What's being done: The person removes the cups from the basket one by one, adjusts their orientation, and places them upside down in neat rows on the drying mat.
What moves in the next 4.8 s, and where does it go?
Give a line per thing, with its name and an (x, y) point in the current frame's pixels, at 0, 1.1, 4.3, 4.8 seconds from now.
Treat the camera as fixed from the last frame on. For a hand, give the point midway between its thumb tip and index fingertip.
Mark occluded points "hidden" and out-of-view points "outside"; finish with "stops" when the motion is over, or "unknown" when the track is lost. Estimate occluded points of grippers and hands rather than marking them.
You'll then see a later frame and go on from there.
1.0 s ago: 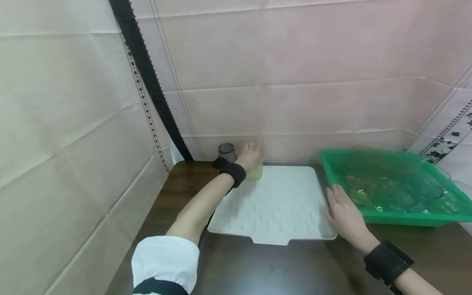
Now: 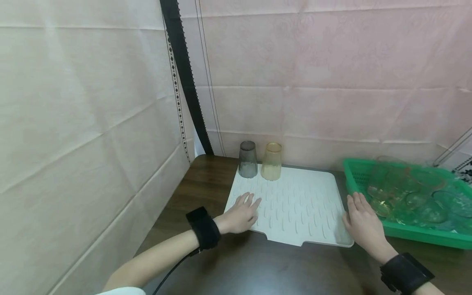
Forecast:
left hand: (258, 208) (253, 236) unknown
right hand: (346, 205) (378, 173) unknown

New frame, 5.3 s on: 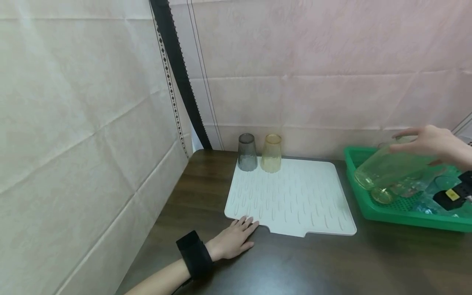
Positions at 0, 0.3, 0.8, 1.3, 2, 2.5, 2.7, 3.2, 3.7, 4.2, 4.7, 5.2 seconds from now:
green translucent cup: hidden (370, 166) (354, 166) (342, 168) (330, 168) (327, 169) (326, 170) (323, 173) (316, 165) (305, 153) (305, 153) (295, 157)

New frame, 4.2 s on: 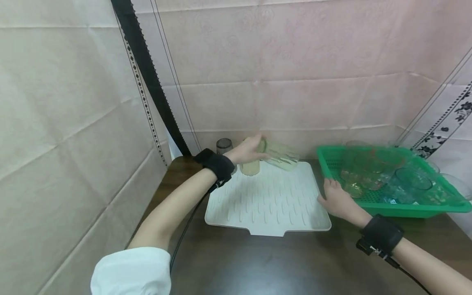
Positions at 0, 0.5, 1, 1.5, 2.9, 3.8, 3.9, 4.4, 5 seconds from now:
left hand: (268, 147) (277, 143) (276, 143) (280, 145) (280, 151) (252, 216) (250, 221) (246, 233) (244, 237)
right hand: (321, 187) (322, 192) (322, 192) (322, 193) (322, 194) (321, 192) (322, 193) (321, 189) (345, 163)

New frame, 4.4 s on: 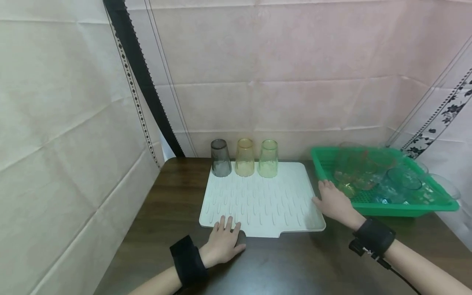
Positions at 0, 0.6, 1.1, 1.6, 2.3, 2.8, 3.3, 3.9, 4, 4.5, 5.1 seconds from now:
amber translucent cup: (350, 179) (350, 179) (350, 179) (349, 181) (350, 181) (350, 182) (352, 180) (355, 169) (356, 167) (357, 160) (348, 156)
right hand: (315, 190) (339, 164) (349, 163) (355, 161) (356, 160) (354, 160) (354, 160) (362, 155) (364, 153) (368, 139) (358, 137)

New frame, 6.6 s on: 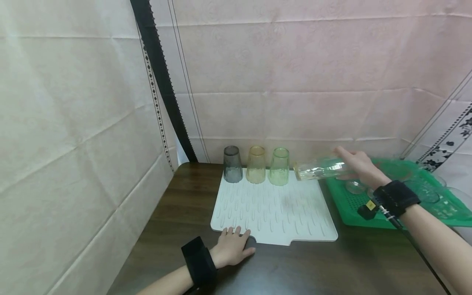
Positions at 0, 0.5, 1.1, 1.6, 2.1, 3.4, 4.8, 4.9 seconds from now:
amber translucent cup: (322, 168) (317, 170) (312, 171) (311, 175) (303, 164) (305, 165) stops
left hand: (251, 241) (275, 186) (292, 172) (296, 174) (291, 161) (308, 156) (312, 163) (312, 163)
right hand: (333, 149) (328, 151) (323, 152) (326, 159) (333, 194) (336, 205) stops

